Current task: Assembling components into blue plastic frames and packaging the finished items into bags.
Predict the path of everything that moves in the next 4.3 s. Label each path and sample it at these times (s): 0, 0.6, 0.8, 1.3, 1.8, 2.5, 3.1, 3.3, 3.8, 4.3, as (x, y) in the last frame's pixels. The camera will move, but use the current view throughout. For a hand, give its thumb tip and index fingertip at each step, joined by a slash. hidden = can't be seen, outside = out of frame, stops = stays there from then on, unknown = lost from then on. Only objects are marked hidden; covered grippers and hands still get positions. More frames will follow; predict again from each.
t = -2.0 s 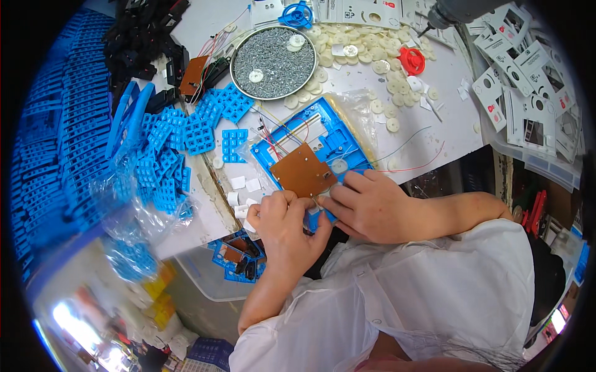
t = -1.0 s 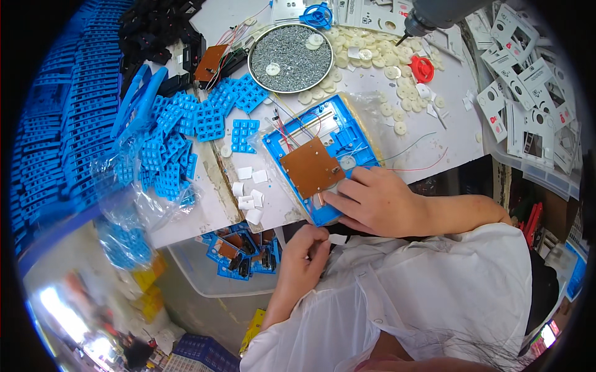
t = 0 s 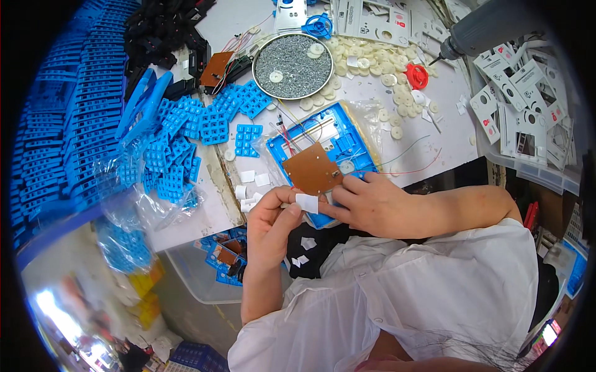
small white tape piece: (307, 203) (335, 230) (330, 228) (364, 252) hidden hidden hidden hidden hidden hidden
left hand: (293, 206)/(300, 198) (317, 234)/(321, 230) (319, 226)/(326, 222) (348, 249)/(351, 241) (354, 195)/(353, 190) (349, 215)/(357, 197) (346, 218)/(370, 202) (347, 217)/(369, 200) (294, 152)/(290, 147) (290, 147)/(281, 141)
right hand: (352, 218)/(323, 201) (359, 219)/(337, 199) (357, 216)/(342, 200) (344, 206)/(343, 195) (373, 200)/(374, 188) (378, 206)/(374, 198) (379, 197)/(378, 184) (379, 194)/(381, 178) (331, 125)/(311, 104) (313, 130)/(314, 122)

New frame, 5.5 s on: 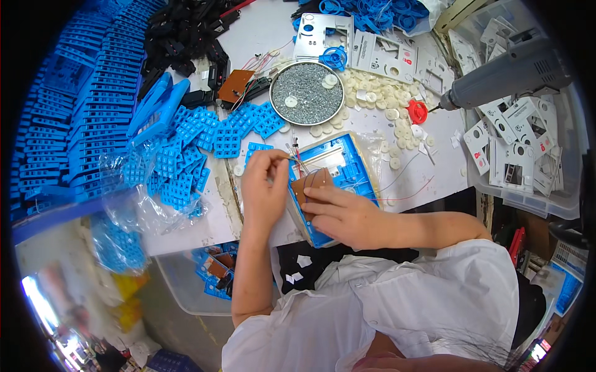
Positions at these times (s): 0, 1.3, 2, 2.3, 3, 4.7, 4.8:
left hand: (286, 161)/(283, 156) (290, 157)/(284, 153) (317, 167)/(316, 164) (320, 174)/(320, 168) (315, 184)/(317, 177) (324, 179)/(324, 174) (325, 181)/(324, 174)
right hand: (327, 230)/(320, 219) (349, 206)/(349, 196) (339, 174)/(339, 165) (341, 168)/(345, 159) (344, 194)/(347, 190) (351, 193)/(344, 177) (351, 193)/(344, 177)

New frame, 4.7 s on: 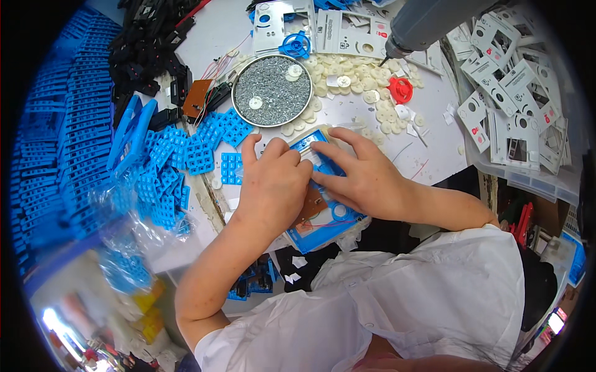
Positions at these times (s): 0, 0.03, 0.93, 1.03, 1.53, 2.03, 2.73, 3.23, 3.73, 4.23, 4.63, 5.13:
blue plastic frame with brown circuit board: (316, 191) (315, 191) (307, 194) stops
left hand: (304, 181)/(302, 176) (305, 182)/(303, 176) (312, 176)/(310, 169) (311, 175)/(308, 170) (306, 168)/(299, 167) (282, 155)/(280, 150) (294, 166)/(287, 163) (271, 157)/(265, 154) (279, 173)/(274, 166) (289, 184)/(290, 183) (288, 183)/(287, 183) (284, 185)/(282, 184)
right hand: (335, 192)/(324, 176) (335, 191)/(324, 176) (336, 194)/(327, 180) (343, 191)/(334, 178) (337, 192)/(321, 176) (332, 193)/(314, 179) (323, 193)/(312, 176) (331, 200)/(312, 175) (296, 173)/(285, 161) (316, 146)/(275, 124) (179, 66)/(186, 48) (303, 107)/(290, 73)

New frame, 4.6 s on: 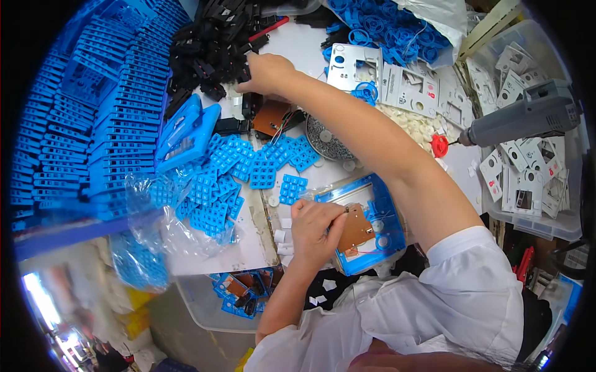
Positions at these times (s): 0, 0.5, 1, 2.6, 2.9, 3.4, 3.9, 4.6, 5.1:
long black plastic component: hidden (376, 145) (363, 227) (357, 231) (358, 230) (355, 229) (352, 229) stops
left hand: (341, 213)/(342, 212) (336, 214)/(335, 212) (319, 215)/(318, 210) (339, 226)/(339, 222) (340, 225)/(336, 223) (334, 222)/(334, 219) (333, 227)/(330, 224) stops
right hand: (243, 81)/(250, 65) (382, 153)/(377, 124) (350, 226)/(339, 200) (375, 234)/(363, 214) (375, 234)/(363, 215) (374, 233)/(362, 215) (369, 236)/(356, 216) stops

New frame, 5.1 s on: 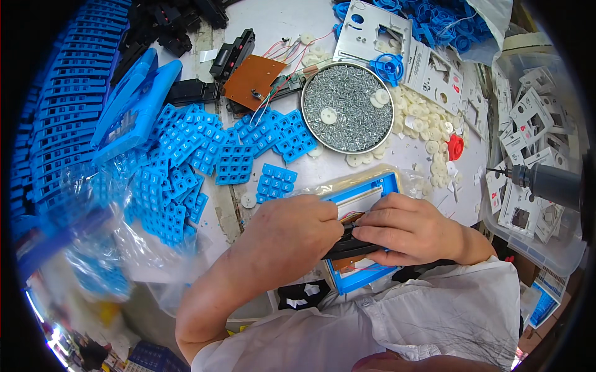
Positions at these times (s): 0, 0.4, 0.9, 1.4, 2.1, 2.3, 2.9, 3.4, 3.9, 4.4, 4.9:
long black plastic component: (354, 246) (354, 249) (358, 249) (357, 251) (356, 252) (359, 251) (362, 250) (367, 247) (367, 247) (362, 243) (348, 246)
gray electric screwdriver: (559, 185) (559, 185) (559, 185) (559, 185) (559, 185) (559, 185) (559, 185) (559, 185) hidden (532, 334) (507, 314)
left hand: (331, 238)/(327, 237) (335, 240)/(329, 241) (347, 269)/(341, 234) (351, 268)/(342, 233) (354, 267)/(347, 234) (353, 268)/(346, 234) (341, 166)/(332, 150) (353, 104)/(346, 103) (369, 215)/(367, 216) (356, 256)/(363, 253) (346, 261)/(337, 237)
right hand: (372, 253)/(361, 232) (375, 260)/(360, 237) (372, 261)/(358, 237) (375, 261)/(365, 240) (376, 263)/(361, 237) (377, 262)/(357, 229) (374, 260)/(360, 225) (544, 220)/(575, 207) (519, 286)/(551, 171) (433, 349)/(451, 329) (411, 311)/(422, 288)

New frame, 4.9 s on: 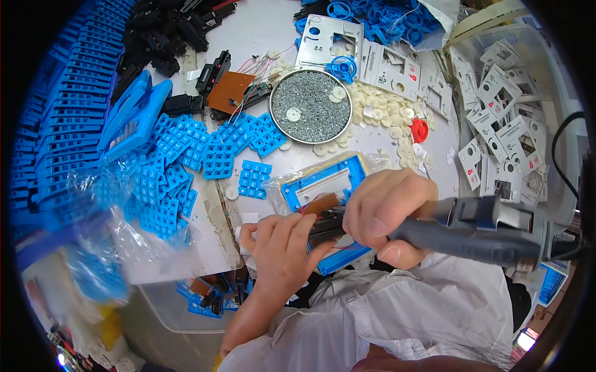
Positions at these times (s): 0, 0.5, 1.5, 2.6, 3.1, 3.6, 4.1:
long black plastic component: (326, 228) (328, 228) (333, 226) (323, 185) (321, 188) (316, 184) (312, 187)
gray electric screwdriver: (470, 232) (453, 245) (442, 233) (515, 140) (515, 140) (515, 140) (510, 68)
left hand: (326, 244)/(312, 217) (325, 244)/(316, 221) (329, 241)/(320, 220) (311, 225)/(305, 203) (311, 211)/(308, 193) (310, 211)/(309, 187) (304, 113)/(300, 109)
right hand: (377, 259)/(376, 226) (365, 263)/(361, 239) (355, 261)/(356, 222) (346, 189)/(331, 171) (357, 191)/(337, 176) (351, 191)/(340, 161) (483, 62)/(516, 49)

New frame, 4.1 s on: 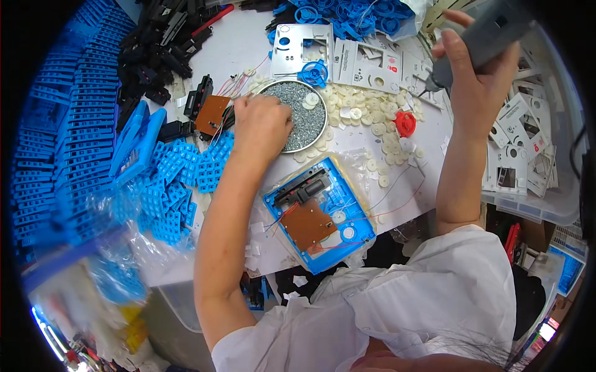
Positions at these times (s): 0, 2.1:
gray electric screwdriver: (484, 40) (392, 151)
left hand: (288, 121)/(284, 117) (320, 198)/(313, 180)
right hand: (453, 39)/(492, 16) (310, 183)/(321, 160)

